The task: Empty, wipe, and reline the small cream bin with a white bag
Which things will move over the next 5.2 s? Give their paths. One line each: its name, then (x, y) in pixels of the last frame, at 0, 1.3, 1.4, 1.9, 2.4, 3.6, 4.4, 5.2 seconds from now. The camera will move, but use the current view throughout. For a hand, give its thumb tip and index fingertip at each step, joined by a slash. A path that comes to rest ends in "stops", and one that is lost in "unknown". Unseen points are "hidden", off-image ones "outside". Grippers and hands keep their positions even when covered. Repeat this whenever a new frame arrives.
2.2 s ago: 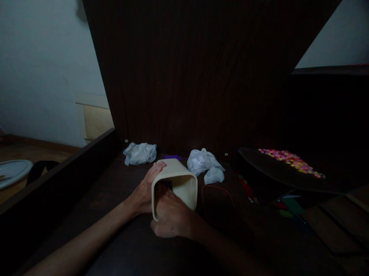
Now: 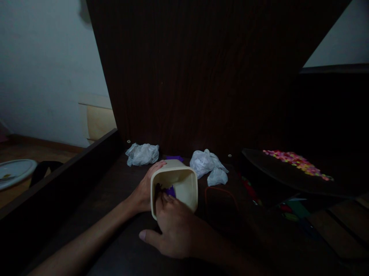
purple wiping cloth: (167, 192) (172, 188) (171, 189) (168, 207) (178, 194) (167, 197) (175, 187) (168, 196)
left hand: (169, 196)/(164, 167) (171, 206)/(166, 173) (170, 203)/(166, 172) (168, 205)/(164, 166) (170, 206)/(167, 169) (168, 203)/(164, 169) (170, 209)/(166, 171) (169, 200)/(164, 169)
right hand: (139, 236)/(151, 197) (142, 237)/(151, 191) (141, 235)/(150, 192) (157, 237)/(157, 212) (149, 257)/(168, 200) (143, 273)/(150, 204) (153, 253)/(166, 193) (136, 267)/(152, 201)

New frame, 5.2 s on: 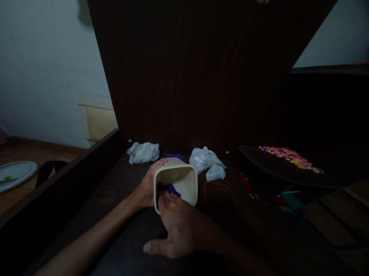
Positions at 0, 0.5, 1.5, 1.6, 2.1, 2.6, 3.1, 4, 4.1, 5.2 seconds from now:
purple wiping cloth: (170, 190) (181, 198) (167, 186) (168, 190) (180, 199) (175, 180) (169, 191) (177, 181) (173, 182) (178, 190)
left hand: (170, 194)/(165, 165) (173, 201)/(168, 165) (171, 199)/(167, 165) (171, 199)/(167, 165) (172, 204)/(167, 164) (172, 206)/(168, 166) (171, 204)/(168, 166) (174, 208)/(172, 169) (174, 206)/(171, 169) (172, 210)/(170, 168)
right hand: (143, 252)/(154, 195) (164, 230)/(173, 210) (163, 204)/(164, 208) (162, 213)/(164, 214) (174, 227)/(178, 233) (162, 196)/(164, 197) (164, 214)/(163, 212) (165, 199)/(169, 202) (164, 200)/(167, 203) (159, 252)/(170, 204)

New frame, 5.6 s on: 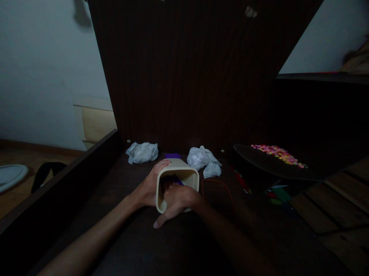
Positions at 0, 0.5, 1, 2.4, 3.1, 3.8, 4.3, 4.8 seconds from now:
small cream bin: (177, 185) (176, 184) (179, 186) (179, 186) (179, 184) (178, 184) (180, 174) (178, 175)
purple wiping cloth: (174, 182) (170, 196) (180, 191) (183, 198) (177, 181) (180, 193) (174, 185) (165, 182)
left hand: (173, 204)/(170, 166) (171, 201)/(168, 164) (173, 206)/(171, 166) (173, 203)/(170, 164) (174, 204)/(171, 168) (172, 199)/(170, 161) (166, 188)/(166, 161) (170, 191)/(164, 164)
right hand: (155, 233)/(160, 195) (162, 226)/(156, 200) (167, 255)/(173, 196) (162, 253)/(176, 202) (161, 228)/(164, 191) (178, 207)/(172, 198) (174, 199)/(169, 192) (158, 193)/(159, 188)

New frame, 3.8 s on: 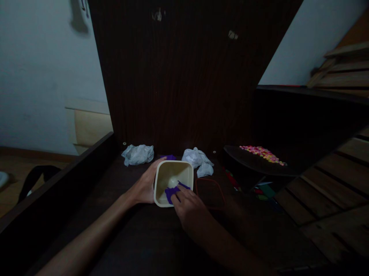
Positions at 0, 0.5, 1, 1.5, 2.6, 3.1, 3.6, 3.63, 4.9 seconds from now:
small cream bin: (174, 182) (176, 174) (173, 174) (175, 182) (175, 186) stops
purple wiping cloth: (176, 192) (170, 184) (162, 181) (168, 191) (171, 184) (168, 192) (177, 192) stops
left hand: (168, 197)/(166, 161) (163, 187)/(163, 161) (167, 190)/(161, 164) (168, 194)/(165, 164) (168, 201)/(168, 170) (167, 195)/(166, 168) (168, 201)/(168, 169) stops
right hand: (174, 204)/(169, 197) (170, 197)/(165, 191) (155, 192)/(156, 187) (155, 221)/(157, 190) (152, 226)/(159, 193) (149, 268)/(153, 198) (154, 242)/(168, 193) stops

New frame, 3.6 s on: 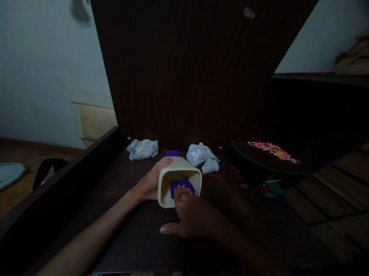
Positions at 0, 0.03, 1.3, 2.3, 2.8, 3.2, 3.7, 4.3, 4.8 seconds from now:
purple wiping cloth: (182, 187) (181, 186) (181, 185) (183, 195) (175, 177) (173, 186) (183, 186) (172, 185) (182, 188)
right hand: (159, 235)/(173, 188) (158, 235)/(172, 186) (159, 233)/(172, 188) (164, 268)/(173, 198) (153, 222)/(158, 188) (148, 257)/(158, 187) (157, 236)/(174, 189) (142, 247)/(155, 187) (153, 232)/(173, 191)

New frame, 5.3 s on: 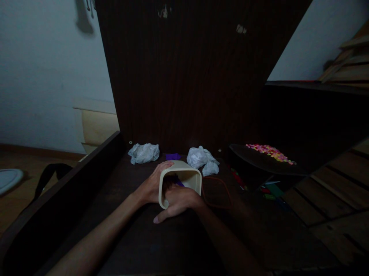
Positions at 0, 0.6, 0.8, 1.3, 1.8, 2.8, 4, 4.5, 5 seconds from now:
purple wiping cloth: (175, 182) (186, 195) (182, 187) (174, 183) (182, 200) (173, 184) (178, 182) (174, 196) (187, 190)
right hand: (152, 228)/(155, 191) (168, 251)/(176, 199) (161, 238)/(172, 191) (150, 224)/(153, 195) outside/(172, 203) (146, 223)/(149, 195) (157, 230)/(163, 192) (159, 260)/(163, 200) (184, 209)/(178, 195)

